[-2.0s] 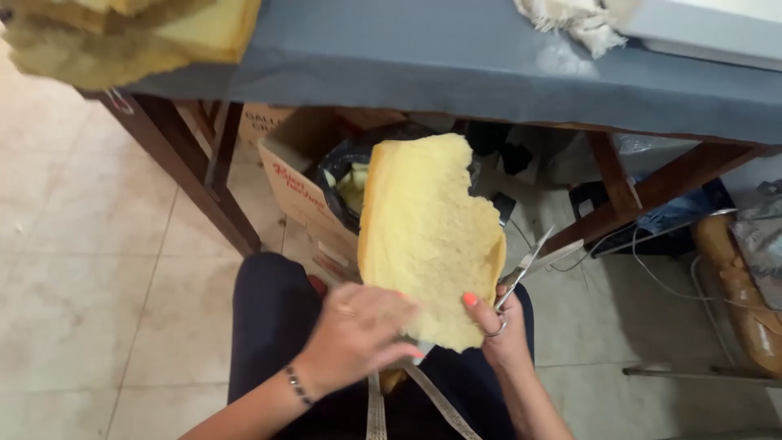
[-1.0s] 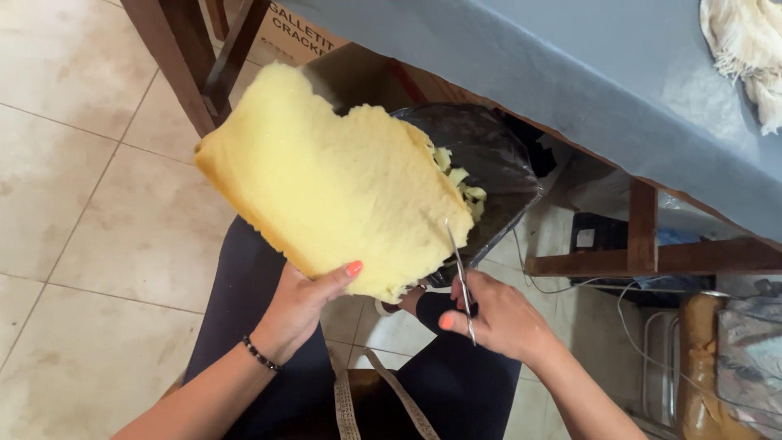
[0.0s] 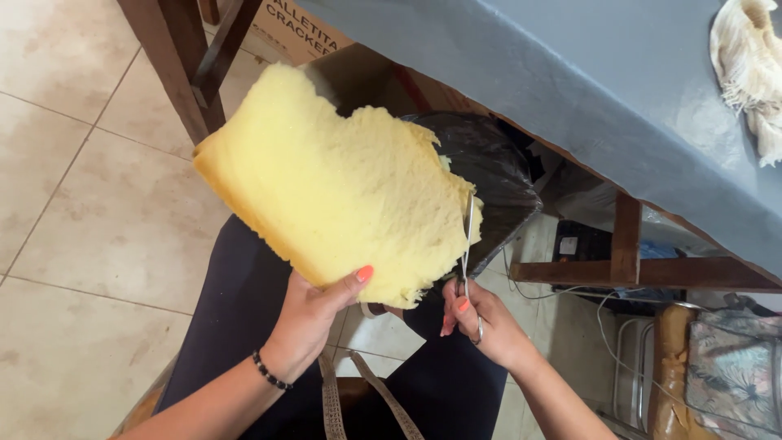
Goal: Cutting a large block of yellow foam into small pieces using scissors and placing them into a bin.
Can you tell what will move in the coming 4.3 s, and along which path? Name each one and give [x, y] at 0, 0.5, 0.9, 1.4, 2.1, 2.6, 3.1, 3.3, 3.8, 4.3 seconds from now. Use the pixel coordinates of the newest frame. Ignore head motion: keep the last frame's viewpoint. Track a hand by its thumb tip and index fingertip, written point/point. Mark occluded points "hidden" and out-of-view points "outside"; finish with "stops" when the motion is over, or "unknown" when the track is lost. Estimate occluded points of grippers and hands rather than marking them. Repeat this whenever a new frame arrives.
yellow foam slab: [336, 189] [335, 196] [338, 200] [341, 205] [320, 200] [338, 214] [343, 211] [333, 207] [334, 202] [339, 207]
metal scissors: [467, 266] [474, 269] [468, 260] [466, 275] [496, 293] [481, 276] [484, 272] [488, 285] [472, 285] [475, 304]
left hand: [366, 275]/[348, 228] [372, 285]/[352, 231] [374, 282]/[349, 226] [377, 289]/[365, 251] [355, 289]/[335, 238] [372, 305]/[363, 257] [370, 294]/[358, 246] [368, 294]/[345, 249] [372, 295]/[363, 248] [366, 295]/[356, 251]
right hand: [454, 296]/[452, 313] [462, 296]/[446, 318] [452, 290]/[441, 309] [446, 295]/[446, 323] [491, 342]/[481, 330] [462, 321]/[484, 316] [490, 299]/[486, 323] [474, 329]/[481, 318] [454, 329]/[477, 330] [486, 347]/[470, 356]

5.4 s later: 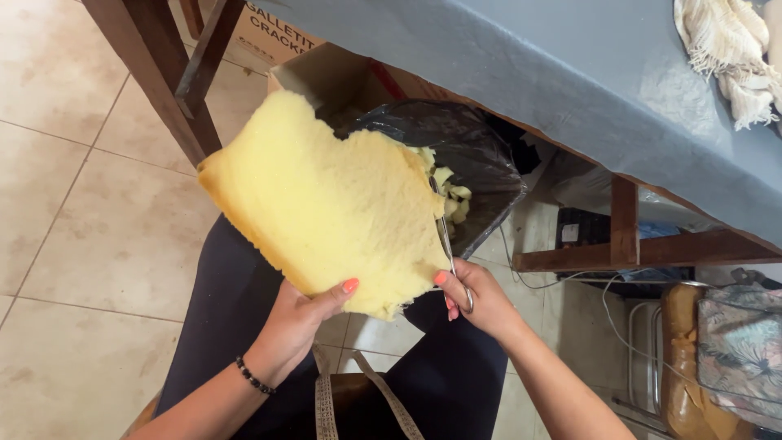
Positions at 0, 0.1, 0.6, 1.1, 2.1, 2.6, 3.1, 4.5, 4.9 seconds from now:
yellow foam slab: [324, 205] [322, 203] [332, 217] [333, 196] [347, 200] [438, 277] [427, 211] [317, 175] [329, 181]
metal scissors: [448, 248] [450, 249] [454, 250] [475, 250] [475, 250] [567, 285] [539, 321] [456, 266] [440, 264]
left hand: [353, 285]/[346, 248] [353, 285]/[350, 251] [361, 299]/[358, 262] [351, 276]/[344, 229] [346, 287]/[327, 230] [365, 339]/[367, 304] [327, 284]/[249, 189] [332, 254]/[317, 240] [352, 261]/[334, 243]
right hand: [434, 272]/[453, 300] [439, 277]/[455, 302] [438, 290]/[444, 290] [462, 288]/[474, 287] [482, 278]/[471, 292] [589, 344]/[521, 265] [491, 324]/[485, 289] [446, 301]/[450, 301] [418, 305]/[440, 305]

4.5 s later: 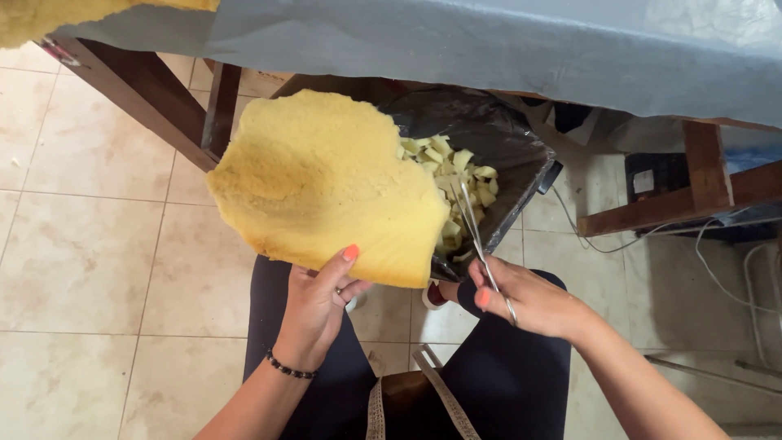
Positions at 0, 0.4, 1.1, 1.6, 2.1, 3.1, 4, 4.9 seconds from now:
yellow foam slab: [328, 189] [338, 193] [361, 208] [357, 202] [392, 242] [391, 260] [395, 267] [382, 273]
metal scissors: [480, 253] [463, 254] [472, 253] [468, 237] [479, 246] [477, 235] [481, 231] [490, 228]
left hand: [356, 263]/[344, 251] [373, 267]/[358, 251] [394, 279]/[380, 251] [379, 269]/[367, 253] [403, 315]/[404, 278] [388, 326]/[394, 282] [370, 328]/[380, 293] [328, 303]/[354, 254]
right hand: [472, 292]/[483, 290] [445, 300]/[472, 296] [452, 305]/[487, 279] [460, 274]/[468, 288] [470, 291]/[466, 262] [467, 280]/[471, 262] [478, 279]/[495, 262] [481, 279]/[504, 254]

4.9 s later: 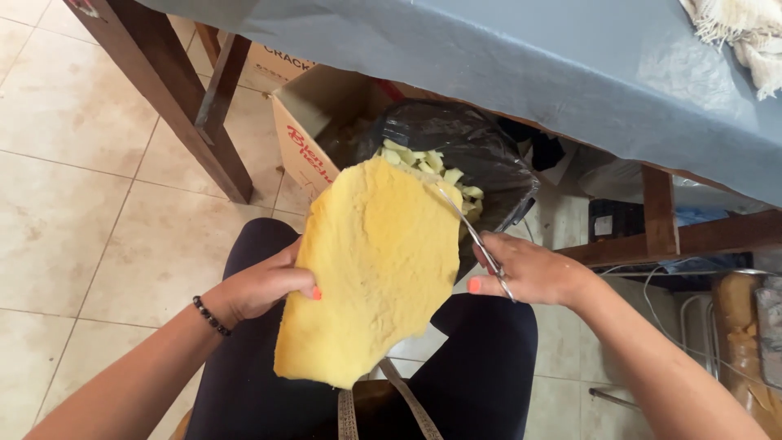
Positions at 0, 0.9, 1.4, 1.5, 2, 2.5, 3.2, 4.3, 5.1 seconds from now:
yellow foam slab: [373, 269] [346, 256] [349, 256] [344, 247] [351, 259] [360, 251] [357, 229] [404, 218] [400, 299]
metal scissors: [478, 241] [481, 252] [470, 243] [481, 244] [462, 250] [452, 252] [454, 252] [520, 263] [522, 283]
left hand: [317, 291]/[346, 248] [333, 220]/[329, 170] [343, 222]/[343, 167] [346, 213]/[344, 158] [334, 226]/[333, 177] [404, 225]/[398, 184] [399, 209]/[412, 184] [400, 185]/[402, 118] [443, 293]/[428, 162]
right hand: [465, 287]/[487, 267] [478, 296]/[484, 286] [463, 285]/[479, 289] [473, 286]/[488, 282] [449, 300]/[478, 300] [432, 306]/[468, 286] [446, 297]/[470, 297] [516, 307]/[485, 287] [462, 297]/[448, 254]

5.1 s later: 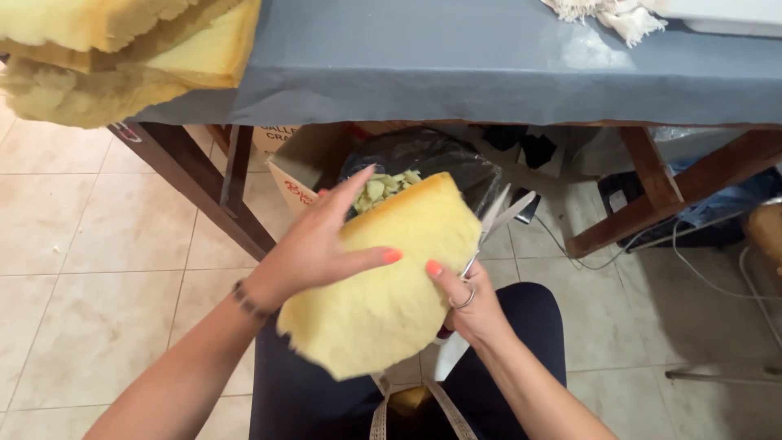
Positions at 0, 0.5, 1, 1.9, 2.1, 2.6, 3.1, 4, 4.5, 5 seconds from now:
yellow foam slab: [381, 276] [356, 288] [353, 284] [362, 294] [362, 293] [356, 260] [371, 276] [340, 284] [322, 273] [335, 264]
metal scissors: [479, 242] [450, 275] [427, 250] [436, 251] [437, 251] [446, 257] [421, 246] [442, 237] [441, 245] [431, 250]
left hand: [400, 254]/[372, 170] [405, 215]/[384, 207] [395, 207]/[376, 214] [400, 207]/[391, 217] [404, 203]/[397, 215] [387, 198]/[379, 185] [398, 206]/[394, 193] [387, 212]/[387, 186] [377, 215]/[380, 187] [382, 221]/[385, 192]
right hand: [430, 263]/[420, 239] [429, 316]/[449, 291] [412, 278]/[433, 286] [420, 284]/[448, 287] [422, 279]/[441, 290] [440, 294]/[451, 283] [400, 278]/[414, 284] [440, 261]/[446, 285] [430, 273]/[445, 283] [433, 270]/[440, 298]

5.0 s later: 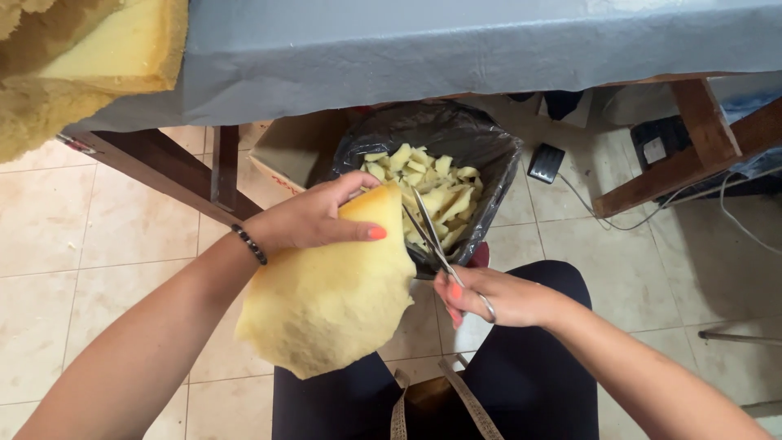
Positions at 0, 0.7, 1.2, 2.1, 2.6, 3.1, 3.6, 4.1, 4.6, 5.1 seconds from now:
yellow foam slab: [330, 284] [318, 267] [299, 263] [286, 258] [325, 227] [322, 229] [335, 229] [326, 226] [318, 231] [360, 272]
metal scissors: [441, 257] [456, 251] [440, 254] [462, 252] [453, 263] [454, 261] [454, 273] [439, 259] [471, 269] [526, 267]
left hand: [381, 232]/[384, 189] [389, 226]/[370, 212] [398, 226]/[397, 223] [385, 228]/[385, 231] [406, 239]/[404, 238] [400, 241]/[404, 228] [408, 260]/[406, 226] [398, 243]/[401, 222] [373, 260]/[387, 236] [245, 311]/[280, 248]
right hand: [444, 285]/[453, 309] [449, 294]/[469, 292] [423, 284]/[443, 295] [456, 295]/[473, 302] [433, 312]/[469, 288] [446, 299]/[462, 304] [435, 324]/[459, 294] [424, 295]/[441, 307] [479, 305]/[458, 308] [472, 310]/[499, 311]

